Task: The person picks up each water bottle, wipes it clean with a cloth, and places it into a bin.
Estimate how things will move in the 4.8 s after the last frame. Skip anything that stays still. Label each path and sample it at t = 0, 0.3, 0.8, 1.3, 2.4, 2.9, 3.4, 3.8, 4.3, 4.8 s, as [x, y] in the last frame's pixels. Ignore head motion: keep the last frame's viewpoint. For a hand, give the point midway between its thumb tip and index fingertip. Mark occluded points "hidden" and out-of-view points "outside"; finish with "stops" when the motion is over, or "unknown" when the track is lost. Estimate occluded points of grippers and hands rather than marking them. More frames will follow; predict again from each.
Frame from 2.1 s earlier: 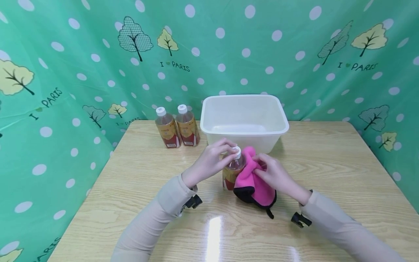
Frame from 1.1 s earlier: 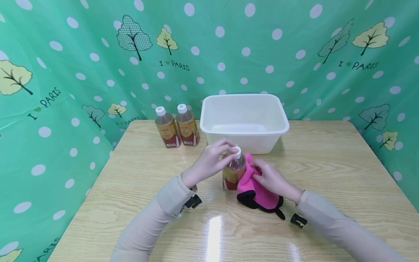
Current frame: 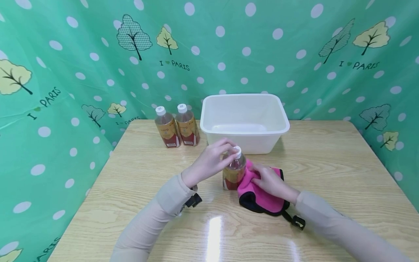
pink cloth with black trim: [259, 192] [261, 193] [264, 194] [266, 194] [265, 194] [261, 188] [259, 183] [257, 182] [256, 185] [259, 191]
right hand: [248, 177] [250, 177] [256, 179] [260, 178] [259, 178] [258, 172] [257, 167] [255, 165] [253, 168] [250, 173]

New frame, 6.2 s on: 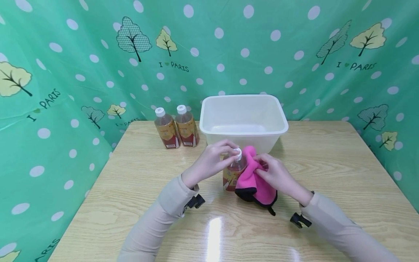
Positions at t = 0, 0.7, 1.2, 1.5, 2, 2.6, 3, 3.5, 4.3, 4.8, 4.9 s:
pink cloth with black trim: [255, 183] [258, 190] [260, 193] [260, 193] [255, 185] [255, 182] [256, 187] [260, 192] [264, 195] [271, 197] [272, 198]
right hand: [253, 166] [249, 173] [249, 178] [249, 177] [252, 169] [253, 166] [251, 169] [249, 175] [252, 179] [259, 182] [260, 183]

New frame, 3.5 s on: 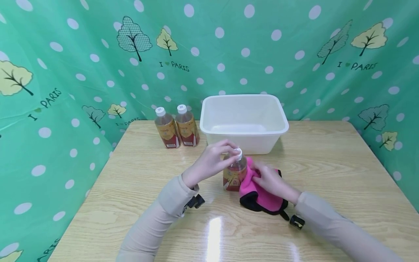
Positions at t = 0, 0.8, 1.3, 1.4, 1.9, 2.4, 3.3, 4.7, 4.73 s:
plastic tea bottle with white cap: [234, 172] [234, 173] [235, 173] [235, 173] [233, 164] [234, 142] [248, 116] [262, 111] [262, 111]
pink cloth with black trim: [261, 191] [265, 195] [271, 197] [272, 197] [274, 199] stops
left hand: [237, 157] [237, 158] [237, 158] [237, 158] [236, 146] [238, 117] [254, 81] [270, 84] [270, 85]
right hand: [249, 175] [252, 179] [259, 182] [260, 183] [262, 184] stops

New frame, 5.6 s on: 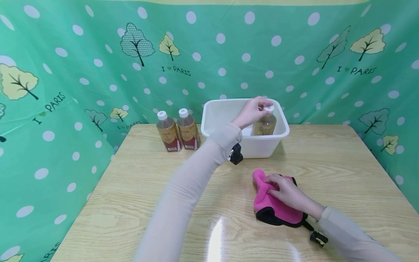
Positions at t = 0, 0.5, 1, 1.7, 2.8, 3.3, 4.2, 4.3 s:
left hand: [271, 107] [271, 112] [271, 115] [270, 113] [241, 103] [215, 102] [188, 107] [186, 107]

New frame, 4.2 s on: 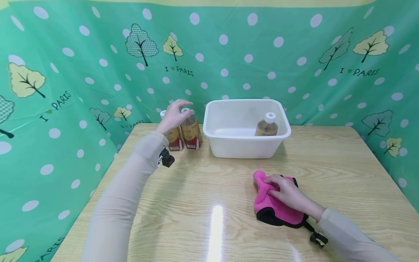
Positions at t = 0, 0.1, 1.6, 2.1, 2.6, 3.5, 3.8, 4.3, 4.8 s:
plastic tea bottle with white cap: [191, 130] [191, 130] [189, 131] [189, 136] [194, 141] [219, 154] [227, 160] [237, 165] [240, 166]
pink cloth with black trim: [276, 204] [276, 204] [276, 203] [277, 203] [277, 202] [277, 199] [276, 198] [274, 196] [273, 192]
left hand: [190, 106] [189, 107] [185, 113] [185, 117] [190, 125] [221, 141] [231, 146] [242, 151] [244, 153]
right hand: [265, 189] [265, 189] [265, 189] [266, 189] [266, 187] [268, 183] [267, 182] [268, 180] [269, 177]

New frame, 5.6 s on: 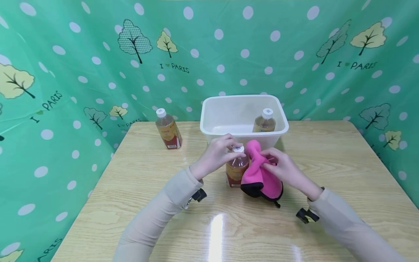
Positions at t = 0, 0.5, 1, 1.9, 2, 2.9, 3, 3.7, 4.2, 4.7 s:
pink cloth with black trim: [262, 177] [258, 175] [257, 175] [264, 189] [265, 189] [257, 178] [257, 178] [259, 184] [263, 191] [258, 185]
right hand: [259, 161] [255, 160] [255, 160] [251, 171] [251, 172] [254, 161] [254, 161] [252, 167] [250, 173] [253, 167]

